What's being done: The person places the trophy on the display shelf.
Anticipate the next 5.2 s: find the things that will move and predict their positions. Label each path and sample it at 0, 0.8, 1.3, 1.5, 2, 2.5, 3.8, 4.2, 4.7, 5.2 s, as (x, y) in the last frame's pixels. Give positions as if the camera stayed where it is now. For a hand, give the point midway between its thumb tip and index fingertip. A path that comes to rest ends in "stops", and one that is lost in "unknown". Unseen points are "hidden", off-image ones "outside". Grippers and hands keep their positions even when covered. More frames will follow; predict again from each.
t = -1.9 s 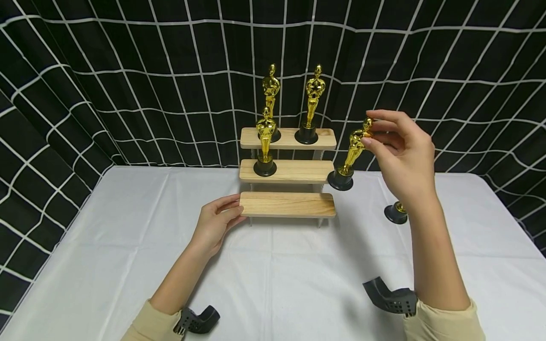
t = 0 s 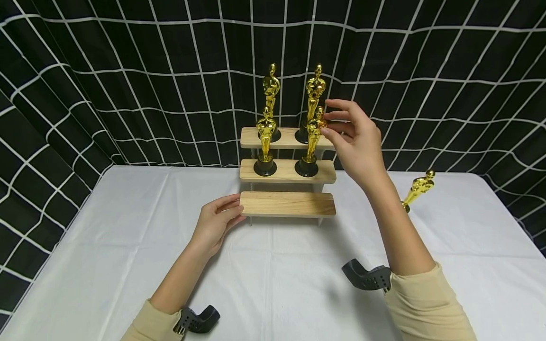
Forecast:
gold statuette trophy with black base: (414, 193) (414, 193) (414, 193) (414, 193) (414, 193) (414, 193) (411, 197) (408, 197) (403, 193) (398, 192)
right hand: (331, 122) (362, 136) (389, 146) (398, 150) (424, 159) (440, 166) (424, 175) (423, 174) (419, 170) (413, 168)

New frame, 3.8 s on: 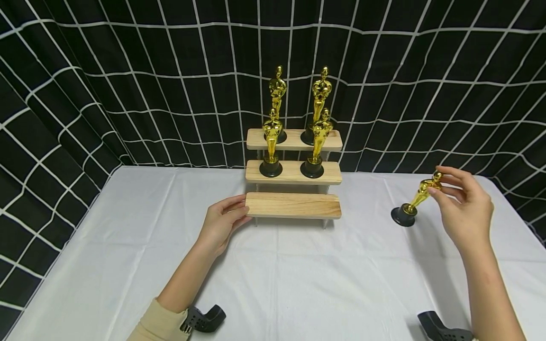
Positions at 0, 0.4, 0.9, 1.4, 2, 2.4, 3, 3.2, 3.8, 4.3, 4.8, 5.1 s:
gold statuette trophy with black base: (418, 199) (415, 199) (410, 194) (404, 193) (393, 191) (382, 188) (365, 183) (358, 181) (332, 183) (307, 183) (287, 183) (279, 182)
right hand: (430, 177) (430, 176) (426, 172) (420, 170) (409, 168) (399, 164) (381, 158) (374, 157) (348, 157) (322, 159) (300, 158) (292, 159)

